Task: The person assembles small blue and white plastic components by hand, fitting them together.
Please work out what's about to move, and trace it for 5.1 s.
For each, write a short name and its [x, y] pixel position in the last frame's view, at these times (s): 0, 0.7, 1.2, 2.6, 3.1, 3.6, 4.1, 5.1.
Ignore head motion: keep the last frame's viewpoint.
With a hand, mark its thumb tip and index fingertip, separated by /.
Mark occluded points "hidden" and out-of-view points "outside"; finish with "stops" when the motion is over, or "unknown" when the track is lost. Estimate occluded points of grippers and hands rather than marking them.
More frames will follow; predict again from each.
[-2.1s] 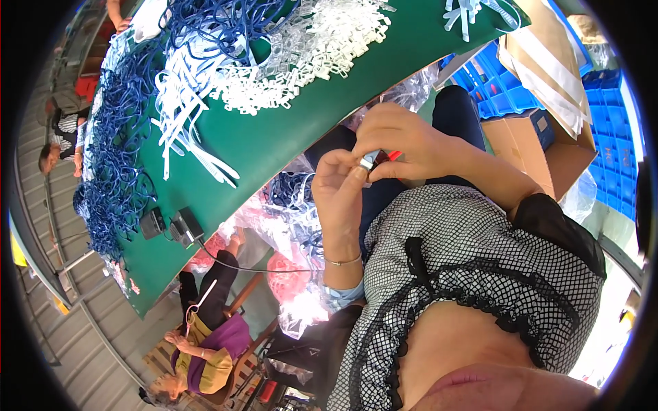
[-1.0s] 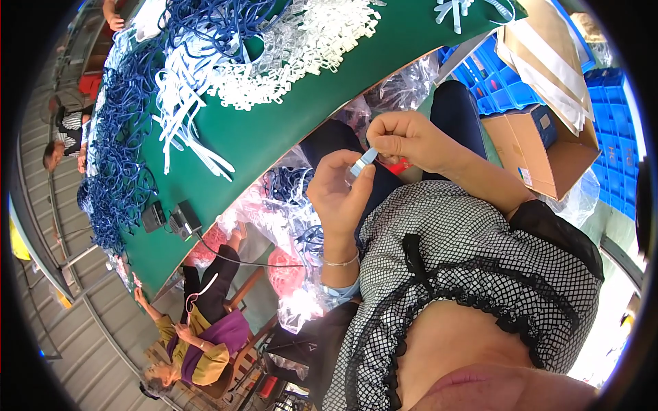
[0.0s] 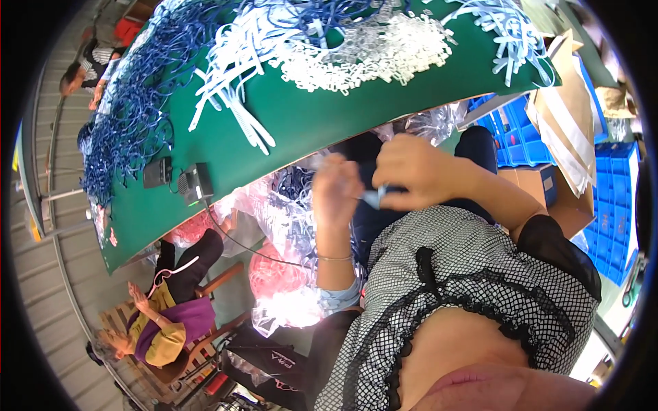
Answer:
dark blue cord: hidden [351, 163] [353, 163] [367, 153] [387, 161] [375, 152] [384, 155] [413, 198]
light blue strap: [255, 125] [255, 125] [266, 138] [389, 166] [414, 180] [398, 169] [407, 168] [426, 201]
clear plastic clip: hidden [327, 182] hidden [346, 179] [353, 183] [359, 188] [369, 189] [373, 201]
left hand: [333, 169]/[339, 162] [341, 188]/[335, 163] [339, 176]/[345, 167] [371, 162]/[367, 154] [386, 172]/[382, 161] [381, 167]/[379, 159] [388, 170]/[384, 160] [402, 199]/[404, 192]
right hand: [386, 198]/[384, 179] [262, 133]/[257, 134] [267, 133]/[268, 130] [380, 157]/[377, 160] [394, 166]/[388, 168] [396, 164]/[393, 171] [400, 163]/[396, 169] [417, 176]/[411, 183]

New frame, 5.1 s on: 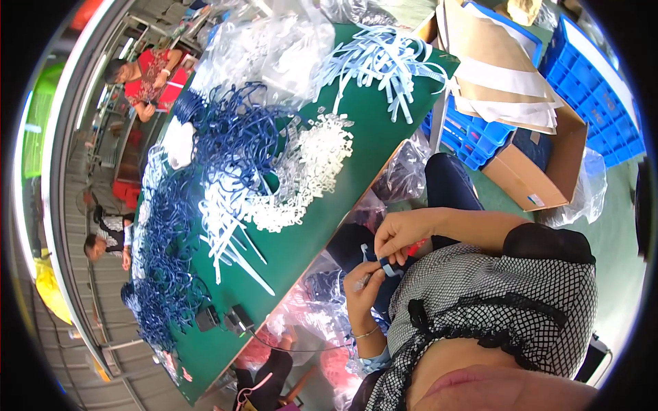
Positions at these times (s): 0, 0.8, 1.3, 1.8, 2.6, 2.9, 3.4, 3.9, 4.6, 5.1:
dark blue cord: [389, 267] [389, 253] [389, 250] hidden hidden hidden hidden hidden hidden hidden
light blue strap: [389, 270] [384, 216] [382, 227] [345, 190] [345, 229] [351, 235] [361, 240] [344, 228] [359, 241] [363, 242]
white plastic buckle: hidden hidden hidden hidden [328, 234] [342, 238] [357, 243] hidden hidden hidden
clear plastic clip: [360, 285] [359, 282] [365, 270] [295, 232] [306, 245] [324, 245] [329, 253] [322, 249] [346, 247] [359, 245]
left hand: [382, 271]/[382, 265] [385, 269]/[385, 264] [384, 257]/[386, 257] [302, 225]/[298, 225] [326, 239]/[326, 237] [342, 240]/[341, 236] [344, 246]/[350, 247] [325, 255]/[330, 238] [332, 253]/[350, 250] [353, 249]/[356, 246]
right hand: [380, 251]/[381, 257] [370, 187]/[372, 190] [360, 203]/[367, 199] [350, 197]/[352, 202] [349, 231]/[352, 229] [353, 236]/[356, 233] [363, 250]/[358, 238] [354, 231]/[346, 225] [362, 248]/[356, 242] [361, 233]/[366, 238]

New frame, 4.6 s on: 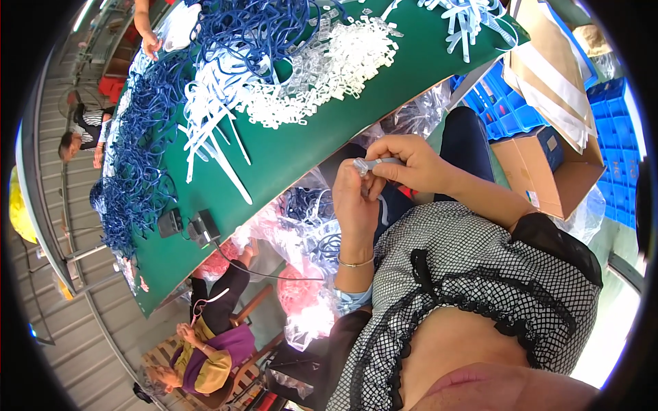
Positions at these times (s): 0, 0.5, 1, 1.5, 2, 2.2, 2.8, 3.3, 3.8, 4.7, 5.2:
light blue strap: [378, 162] [382, 166] [378, 172] [372, 180] [370, 174] [364, 163] [379, 179] [373, 182] [358, 180] hidden hidden
clear plastic clip: [361, 165] [374, 168] [366, 182] [357, 196] [362, 194] [364, 193] [369, 191] [368, 193] [353, 196] hidden hidden
dark blue cord: hidden hidden hidden hidden hidden hidden hidden hidden hidden [284, 91] [427, 192]
left hand: [343, 167]/[364, 170] [366, 170]/[369, 167] [356, 177]/[363, 174] [350, 190]/[361, 194] [358, 183]/[369, 178] [364, 181]/[369, 178] [384, 185]/[371, 175] [361, 192]/[374, 189] [344, 196]/[358, 194] [320, 210]/[321, 192] [424, 191]/[425, 156]
right hand: [379, 172]/[372, 162] [387, 154]/[389, 162] [379, 184]/[373, 172] [372, 184]/[369, 180] [372, 170]/[368, 159] [379, 175]/[375, 168] [390, 171]/[388, 171] [383, 169]/[383, 173] [366, 165]/[367, 169] [301, 85]/[293, 87] [406, 181]/[397, 188]

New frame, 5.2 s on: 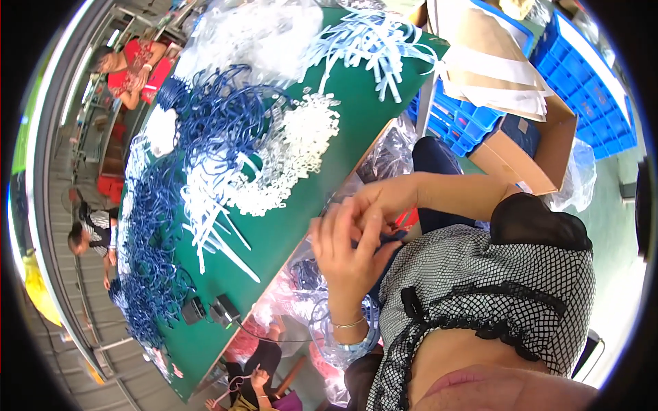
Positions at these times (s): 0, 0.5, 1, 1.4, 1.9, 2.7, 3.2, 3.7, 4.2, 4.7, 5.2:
dark blue cord: [389, 236] [392, 234] [391, 224] [361, 221] [332, 233] [353, 231] [356, 228] [387, 242] [369, 236] [370, 240] [365, 227]
light blue strap: [428, 55] [428, 55] [425, 69] [373, 125] [338, 241] [385, 255] [379, 240] [385, 254] [362, 231] [366, 194] [349, 212]
left hand: [389, 235]/[374, 208] [396, 236]/[389, 226] [381, 226]/[381, 223] [356, 225]/[359, 215] [341, 242]/[336, 229] [359, 240]/[348, 227] [361, 237]/[355, 227] [382, 251]/[385, 244] [369, 246]/[370, 241] [367, 250]/[368, 242] [361, 236]/[364, 234]
right hand: [368, 233]/[362, 241] [382, 219]/[367, 224] [439, 70]/[432, 63] [398, 125]/[387, 115] [353, 228]/[349, 230] [359, 226]/[357, 231] [364, 225]/[363, 226] [388, 234]/[386, 239] [363, 201]/[358, 207] [356, 155]/[352, 169] [339, 195]/[336, 193]

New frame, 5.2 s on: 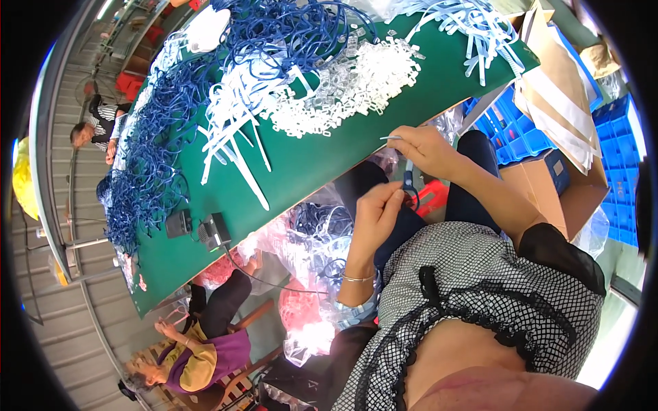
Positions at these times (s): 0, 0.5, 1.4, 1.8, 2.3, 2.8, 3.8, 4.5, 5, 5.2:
dark blue cord: [409, 187] hidden hidden hidden hidden [418, 157] hidden hidden hidden hidden
light blue strap: [407, 164] [392, 132] [388, 159] [383, 158] [393, 131] [389, 112] [386, 172] [402, 173] [400, 176] [403, 183]
white plastic buckle: hidden hidden [380, 158] [382, 158] [392, 130] hidden hidden [398, 173] [394, 182] [392, 185]
clear plastic clip: hidden hidden hidden hidden hidden hidden [370, 175] [381, 180] [393, 186] [388, 193]
left hand: [402, 195]/[404, 195] [328, 138]/[317, 134] [375, 162]/[377, 151] [381, 162]/[380, 155] [368, 131]/[372, 136] [318, 91]/[313, 92] [352, 171]/[377, 175] [368, 178]/[383, 175] [389, 182]/[391, 176] [381, 186]/[388, 183]
right hand: [396, 144]/[392, 140] [400, 136]/[399, 145] [401, 160]/[402, 164] [396, 163]/[398, 162] [395, 140]/[394, 129] [395, 117]/[393, 113] [399, 175]/[392, 170] [399, 180]/[394, 173] [409, 181]/[407, 179] [401, 193]/[395, 183]

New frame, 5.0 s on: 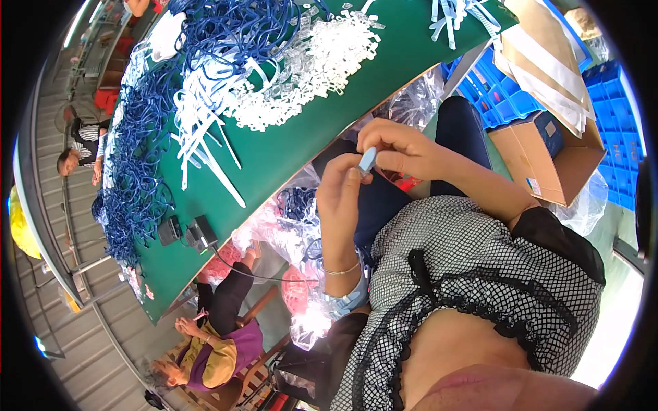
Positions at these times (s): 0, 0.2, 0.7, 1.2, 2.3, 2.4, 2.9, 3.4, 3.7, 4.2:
dark blue cord: hidden hidden hidden hidden hidden hidden hidden hidden [333, 247] [290, 207]
light blue strap: [368, 158] [372, 166] [362, 177] [349, 179] [349, 182] [345, 180] [333, 186] [335, 243] [336, 268] [326, 222]
white plastic buckle: [362, 165] [361, 170] [357, 180] [349, 179] [348, 183] [344, 180] [328, 189] hidden hidden hidden
clear plastic clip: [362, 170] [357, 178] [353, 193] hidden [335, 192] [331, 189] [309, 203] hidden hidden hidden
light blue strap: hidden hidden [230, 144] [230, 144] [230, 144] [230, 144] [230, 144] [230, 144] [230, 144] [212, 171]
left hand: [356, 166]/[359, 160] [348, 172]/[356, 168] [342, 186]/[351, 187] [346, 186]/[349, 179] [323, 199]/[328, 185] [323, 194]/[327, 183] [299, 211]/[298, 194] [281, 211]/[286, 199] [293, 219]/[299, 208] [280, 229]/[276, 209]
right hand: [377, 164]/[375, 161] [371, 177]/[363, 166] [362, 184]/[354, 176] [359, 180]/[356, 170] [365, 172]/[370, 172] [363, 173]/[366, 172] [348, 189]/[341, 178] [324, 252]/[318, 240] [286, 239]/[277, 239] [225, 199]/[220, 196]

